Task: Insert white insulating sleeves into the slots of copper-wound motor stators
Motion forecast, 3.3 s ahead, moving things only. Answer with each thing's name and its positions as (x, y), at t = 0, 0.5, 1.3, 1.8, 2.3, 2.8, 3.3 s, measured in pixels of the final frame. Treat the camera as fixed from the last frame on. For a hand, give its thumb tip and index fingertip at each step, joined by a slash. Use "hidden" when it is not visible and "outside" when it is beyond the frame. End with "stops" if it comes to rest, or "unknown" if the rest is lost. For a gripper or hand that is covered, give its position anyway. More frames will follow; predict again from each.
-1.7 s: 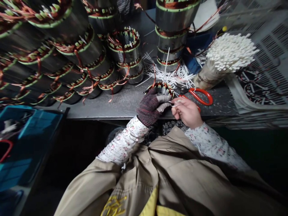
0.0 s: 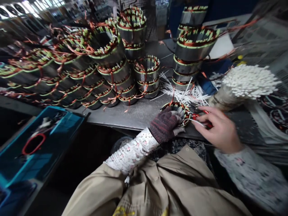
copper-wound stator: (176, 115) (173, 116) (173, 115) (171, 114) (147, 20) (150, 51) (162, 42)
stack of three stators: (148, 77) (148, 77) (148, 77) (148, 77) (148, 77) (148, 77) (162, 69)
red-handled scissors: (203, 118) (214, 127) (216, 139) (203, 128) (204, 125) (210, 123) (209, 123)
left hand: (185, 128)/(181, 122) (179, 133)/(171, 122) (178, 134)/(172, 121) (183, 132)/(173, 122) (167, 52)/(150, 45) (146, 74)/(149, 58) (156, 60)/(161, 48)
right hand: (192, 121)/(196, 123) (203, 122)/(201, 109) (203, 133)/(198, 121) (198, 125)/(201, 113) (200, 123)/(199, 117) stops

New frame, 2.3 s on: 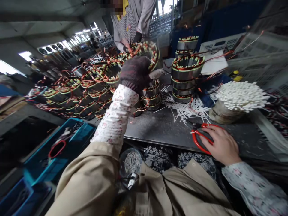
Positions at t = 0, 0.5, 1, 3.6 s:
copper-wound stator: (146, 57) (153, 72) (162, 64) hidden
stack of three stators: (151, 96) (151, 96) (161, 87) hidden
left hand: (162, 76)/(150, 71) (148, 91)/(151, 78) (157, 79)/(161, 70) unknown

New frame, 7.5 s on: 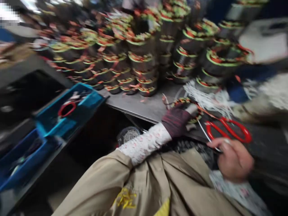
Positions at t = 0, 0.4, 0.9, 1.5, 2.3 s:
white insulating sleeve: (204, 132) (207, 133) (209, 132) (209, 132) (204, 124)
right hand: (221, 140)/(210, 142) (220, 139)/(212, 145) (224, 137)/(218, 146) (223, 137)/(220, 146) (208, 122)/(205, 129)

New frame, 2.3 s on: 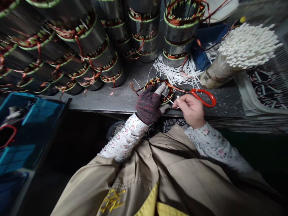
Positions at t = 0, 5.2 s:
left hand: (170, 105)/(166, 85) (169, 97)/(169, 86)

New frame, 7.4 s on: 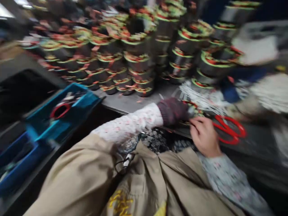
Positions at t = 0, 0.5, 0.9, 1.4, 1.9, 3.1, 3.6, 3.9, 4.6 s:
red-handled scissors: (226, 128) (226, 128) (226, 128) (226, 128) (226, 128) (226, 128) (226, 128) (226, 128) (219, 128)
white insulating sleeve: hidden hidden (260, 126) (202, 136) (198, 124) hidden (206, 126) (212, 110) hidden
left hand: (181, 125)/(187, 119) (193, 125)/(190, 122) (192, 127)/(194, 117) (188, 127)/(194, 112) (192, 121)/(195, 107) (194, 122)/(196, 121) (195, 125)/(189, 122) (193, 127)/(188, 122) (188, 131)/(182, 121)
right hand: (195, 128)/(191, 124) (272, 111)/(273, 113) (270, 134)/(273, 135) (216, 148)/(206, 148) (200, 124)/(196, 127) (196, 125)/(198, 134) (221, 123)/(221, 135) (211, 110)/(208, 117) (209, 125)/(209, 111)

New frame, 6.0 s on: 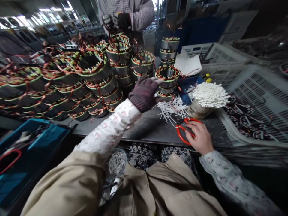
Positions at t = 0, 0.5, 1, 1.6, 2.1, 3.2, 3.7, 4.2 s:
copper-wound stator: (168, 77) (166, 74) (149, 118) (148, 119) (148, 116) (143, 125) (146, 124) (143, 123)
red-handled scissors: (185, 130) (187, 130) (187, 129) (180, 135) stops
left hand: (160, 98)/(162, 83) (173, 84)/(168, 82) (158, 125)/(151, 123) (159, 126)/(151, 123) (159, 119)/(151, 121) (144, 125)/(147, 128) (133, 118)/(135, 110) (153, 149)/(154, 135)
right hand: (187, 130)/(184, 127) (189, 130)/(187, 128) (189, 129)/(188, 127) (171, 114)/(170, 114) (172, 110)/(167, 97) (160, 118)/(151, 118) (156, 112)/(158, 116) (158, 114)/(161, 119)

